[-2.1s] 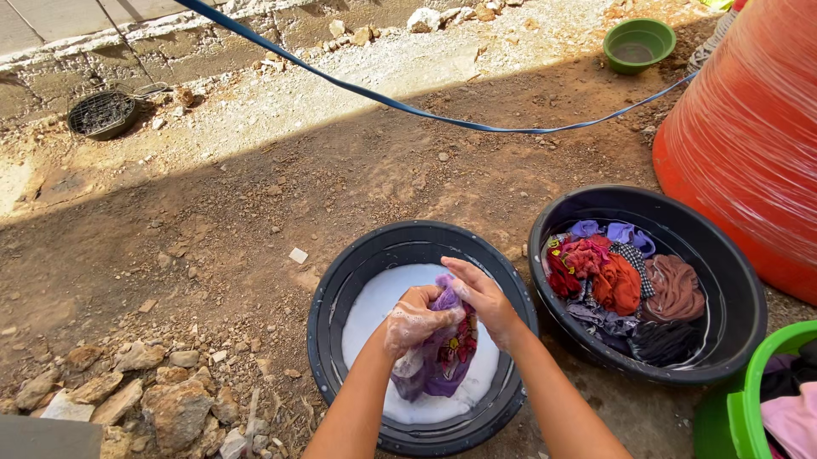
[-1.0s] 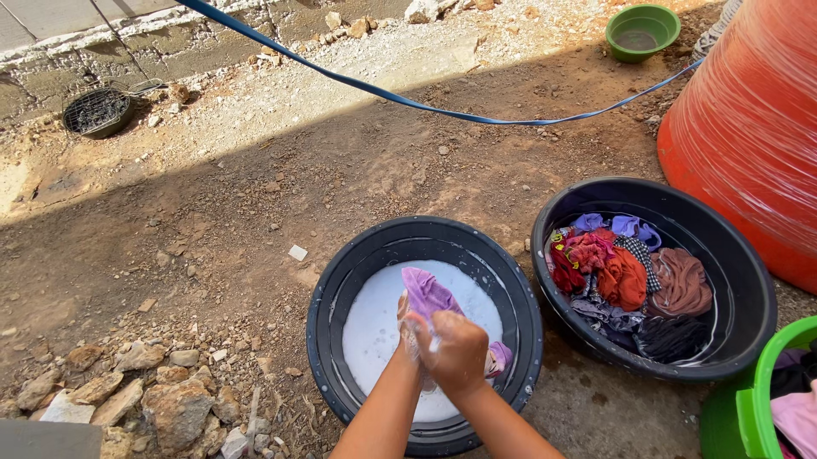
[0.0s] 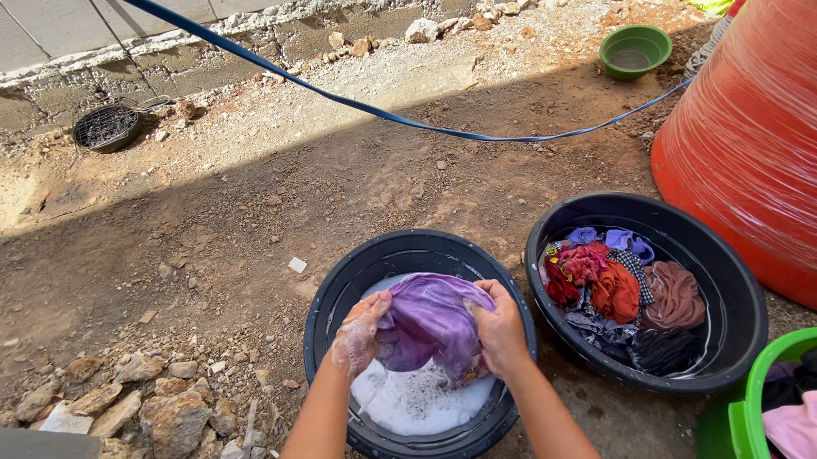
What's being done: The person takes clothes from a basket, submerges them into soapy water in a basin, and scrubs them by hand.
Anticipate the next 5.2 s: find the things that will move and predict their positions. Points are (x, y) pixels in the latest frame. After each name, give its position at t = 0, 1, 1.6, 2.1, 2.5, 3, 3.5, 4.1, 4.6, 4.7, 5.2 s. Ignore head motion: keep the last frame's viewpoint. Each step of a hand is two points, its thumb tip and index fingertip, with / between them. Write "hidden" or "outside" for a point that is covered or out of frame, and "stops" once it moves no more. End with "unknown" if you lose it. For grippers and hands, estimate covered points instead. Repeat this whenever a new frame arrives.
purple garment with floral print: (431, 323) (434, 354) (451, 326) (432, 346) (438, 310) (430, 357) (409, 326) (438, 362) (432, 348) (430, 344) (402, 315)
left hand: (415, 313)/(416, 318) (436, 298)/(449, 306) (438, 333)/(439, 325) (416, 284)/(435, 295) (426, 291)/(438, 298) (441, 312)/(437, 313) (414, 282)/(425, 288) (411, 287)/(429, 301) (436, 300)/(443, 297) (438, 304)/(436, 298) (409, 287)/(427, 293)
right hand: (462, 297)/(465, 292) (446, 307)/(444, 316) (461, 272)/(459, 284) (435, 294)/(438, 315) (430, 315)/(430, 335) (423, 339)/(418, 315) (392, 337)/(409, 338) (434, 292)/(436, 305) (432, 313)/(429, 260) (422, 320)/(423, 287) (400, 336)/(406, 330)

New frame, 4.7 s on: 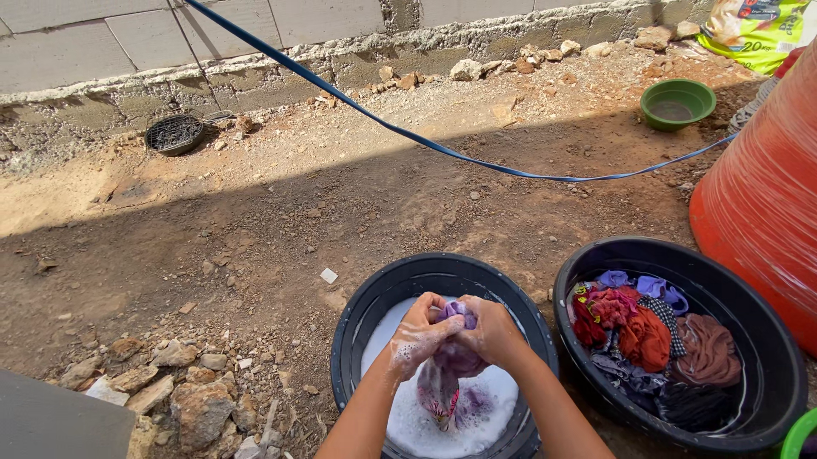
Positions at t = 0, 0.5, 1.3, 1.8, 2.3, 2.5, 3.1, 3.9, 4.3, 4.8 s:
purple garment with floral print: (447, 363) (423, 331) (442, 360) (459, 354) (436, 342) (473, 402) (433, 367) (452, 359) (452, 373) (447, 361)
left hand: (458, 325)/(456, 319) (431, 306)/(448, 313) (438, 310)/(454, 323) (446, 335)/(447, 324) (423, 300)/(442, 315) (434, 306)/(449, 318) (460, 340)/(456, 326) (422, 305)/(441, 311) (445, 325)/(455, 333) (385, 374)/(389, 356)
right hand: (442, 338)/(445, 307) (420, 349)/(426, 344) (444, 324)/(444, 344) (471, 334)/(471, 336) (420, 328)/(434, 340) (445, 313)/(446, 333) (462, 350)/(445, 307) (450, 304)/(451, 320) (461, 309)/(468, 324) (510, 349)/(507, 337)

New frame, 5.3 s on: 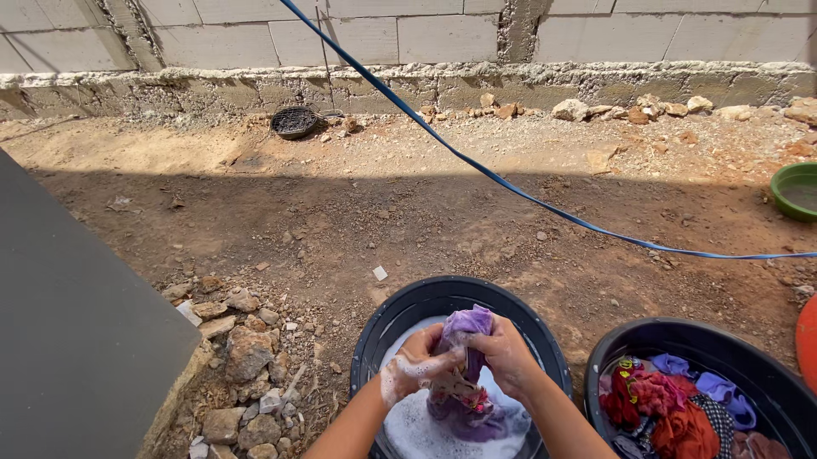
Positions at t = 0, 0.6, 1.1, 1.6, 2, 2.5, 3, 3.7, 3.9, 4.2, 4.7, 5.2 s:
purple garment with floral print: (462, 370) (477, 360) (485, 361) (447, 342) (479, 366) (445, 343) (451, 355) (466, 390) (467, 382) (427, 356) (426, 332) (463, 378)
left hand: (461, 352)/(466, 343) (474, 367)/(475, 352) (454, 329)/(469, 324) (442, 321)/(457, 323) (474, 332)/(474, 351) (429, 323)/(443, 327) (442, 334)/(458, 345) (463, 328)/(462, 351) (458, 382)/(447, 376) (408, 320)/(423, 334) (411, 336)/(431, 340) (450, 334)/(466, 342)
right hand: (458, 333)/(454, 328) (493, 310)/(489, 326) (489, 303)/(489, 334) (451, 345)/(452, 357) (477, 345)/(473, 335) (429, 359)/(444, 360) (450, 328)/(454, 342) (455, 367)/(456, 340) (474, 360)/(478, 358) (424, 365)/(439, 357) (434, 342)/(437, 348) (471, 319)/(476, 333)

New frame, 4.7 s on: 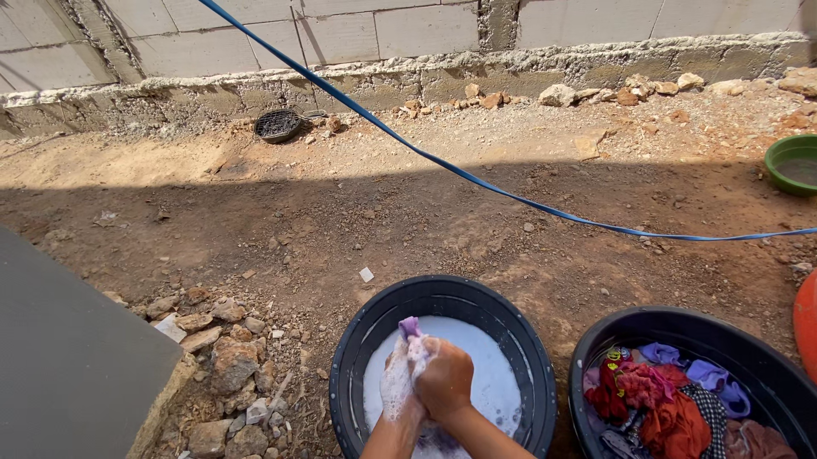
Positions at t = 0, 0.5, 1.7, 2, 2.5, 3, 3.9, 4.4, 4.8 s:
purple garment with floral print: (410, 338) (448, 383) (463, 370) (442, 374) (446, 385) (456, 384) (426, 393) (445, 375) (431, 388)
left hand: (398, 341)/(418, 345) (433, 338)/(451, 345) (444, 342)/(463, 353) (419, 323)/(438, 333) (439, 364)/(441, 361) (434, 349)/(453, 363) (440, 316)/(439, 328) (425, 359)/(428, 377) (426, 338)/(444, 352)
right hand: (414, 349)/(418, 354) (454, 322)/(460, 336) (459, 321)/(461, 340) (430, 343)/(435, 353) (444, 352)/(443, 339) (452, 314)/(458, 341) (434, 335)/(431, 327) (455, 338)/(460, 326) (427, 332)/(430, 351)

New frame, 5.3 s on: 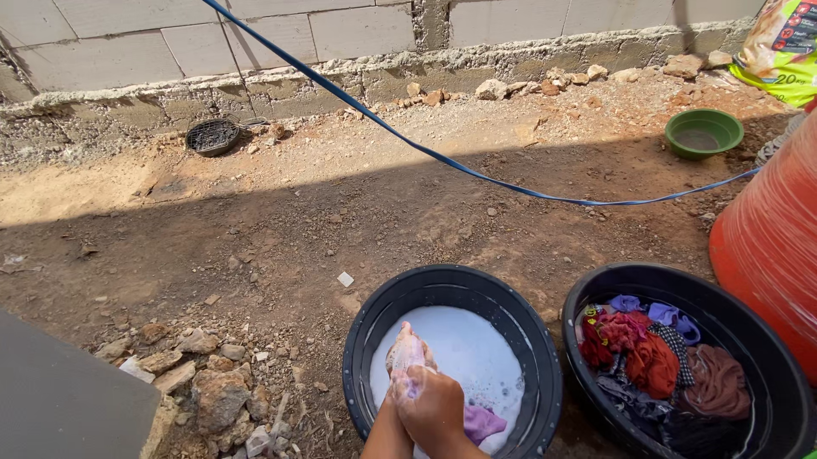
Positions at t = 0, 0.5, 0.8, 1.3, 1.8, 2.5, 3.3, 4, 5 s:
purple garment with floral print: (428, 382) (456, 373) (477, 335) (438, 373) (471, 379) (478, 354) (460, 378) (470, 370) (446, 386)
left hand: (411, 313)/(426, 321) (481, 321)/(475, 321) (468, 341)/(459, 348) (426, 311)/(439, 319) (447, 315)/(459, 325) (460, 342)/(466, 347) (448, 328)/(463, 332) (457, 350)/(455, 331) (437, 322)/(450, 327)
right hand: (413, 362)/(418, 371) (457, 345)/(453, 331) (480, 299)/(478, 287) (426, 350)/(433, 359) (429, 345)/(439, 356) (484, 316)/(478, 313) (467, 320)/(465, 343) (473, 355)/(477, 351) (449, 343)/(452, 352)

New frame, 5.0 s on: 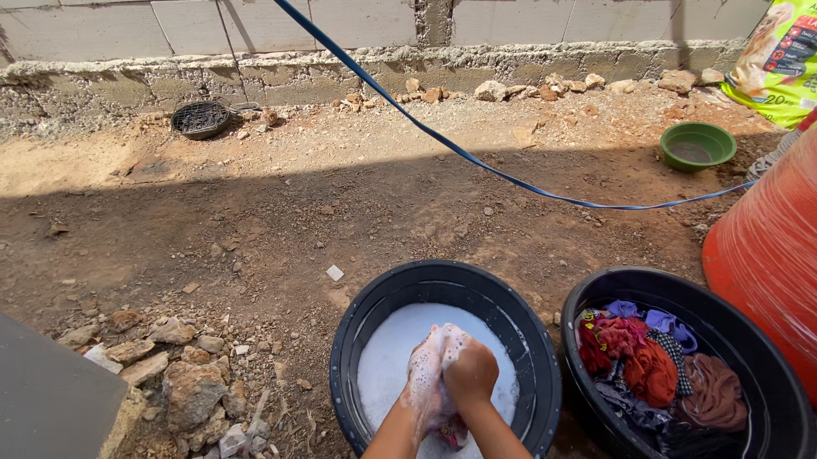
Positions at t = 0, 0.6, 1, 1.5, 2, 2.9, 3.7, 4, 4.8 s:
purple garment with floral print: (444, 389) (463, 375) (434, 344) (467, 382) (457, 375) (430, 360) (461, 349) (460, 375) (463, 385)
left hand: (437, 322)/(450, 328) (458, 352)/(452, 339) (450, 313)/(457, 310) (462, 324)/(476, 328) (462, 307)/(476, 323) (431, 314)/(451, 316) (444, 316)/(460, 326) (432, 321)/(449, 324) (470, 330)/(479, 348)
right hand: (449, 344)/(451, 354) (466, 337)/(457, 335) (419, 351)/(436, 353) (470, 306)/(470, 322) (474, 316)/(462, 299) (422, 375)/(433, 365) (474, 334)/(474, 318) (453, 310)/(461, 322) (463, 305)/(466, 291)

